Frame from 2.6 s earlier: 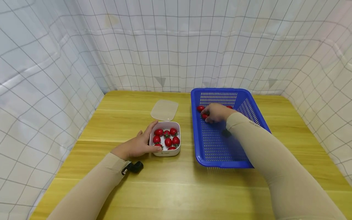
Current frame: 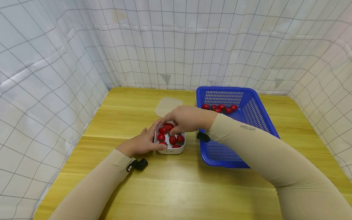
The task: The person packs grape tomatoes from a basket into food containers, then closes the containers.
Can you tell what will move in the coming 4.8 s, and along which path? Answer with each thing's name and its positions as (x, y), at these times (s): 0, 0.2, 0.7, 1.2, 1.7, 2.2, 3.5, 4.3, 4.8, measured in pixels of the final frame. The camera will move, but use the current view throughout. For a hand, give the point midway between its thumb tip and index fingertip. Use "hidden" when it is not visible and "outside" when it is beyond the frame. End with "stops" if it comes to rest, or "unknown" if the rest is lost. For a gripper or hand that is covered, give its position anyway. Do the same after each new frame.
red grape tomato: (168, 127) (171, 142) stops
right hand: (160, 131) (160, 129) (194, 99) (197, 106) (199, 112) (200, 115) (197, 113) (194, 111) (192, 110)

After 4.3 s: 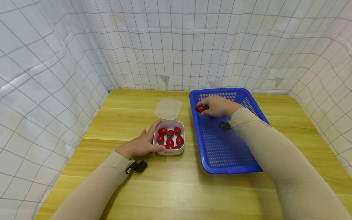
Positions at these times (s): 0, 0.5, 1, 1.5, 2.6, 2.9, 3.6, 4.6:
red grape tomato: (200, 109) (199, 106) (189, 116) (183, 122) (181, 125) stops
right hand: (193, 112) (190, 111) (182, 120) (176, 126) (174, 128) stops

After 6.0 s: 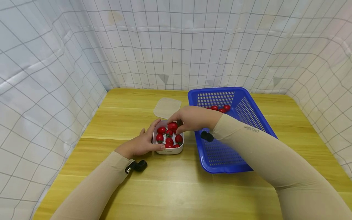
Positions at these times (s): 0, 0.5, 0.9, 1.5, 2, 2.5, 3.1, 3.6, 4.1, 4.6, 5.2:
red grape tomato: (173, 126) (172, 134) stops
red grape tomato: (222, 111) (217, 112) (213, 113) (211, 116) (209, 108) (190, 109) (170, 123) (164, 134) stops
right hand: (165, 129) (169, 119) (202, 107) (206, 118) (202, 112) (184, 113) (165, 126) (168, 119) (202, 103) (206, 110) (209, 113)

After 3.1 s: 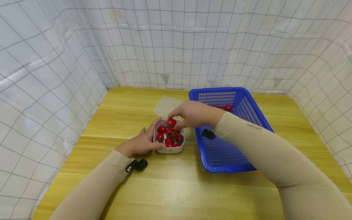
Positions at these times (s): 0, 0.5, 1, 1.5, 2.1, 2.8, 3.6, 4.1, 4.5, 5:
red grape tomato: (172, 123) (165, 134) stops
right hand: (166, 126) (169, 118) (203, 103) (207, 110) (210, 112) (210, 117) (208, 118) (207, 118) (204, 118) (203, 115)

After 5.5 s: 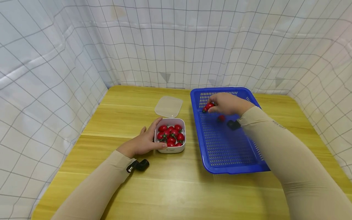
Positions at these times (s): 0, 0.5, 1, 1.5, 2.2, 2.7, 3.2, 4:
red grape tomato: (210, 106) (194, 103) (171, 114) (163, 127) (162, 138) stops
red grape tomato: (222, 118) (222, 118) (222, 118) (222, 118) (222, 118) (225, 121) (223, 122) (211, 103)
right hand: (203, 110) (187, 108) (165, 119) (158, 118) (214, 116) (218, 124) (217, 125) (202, 108)

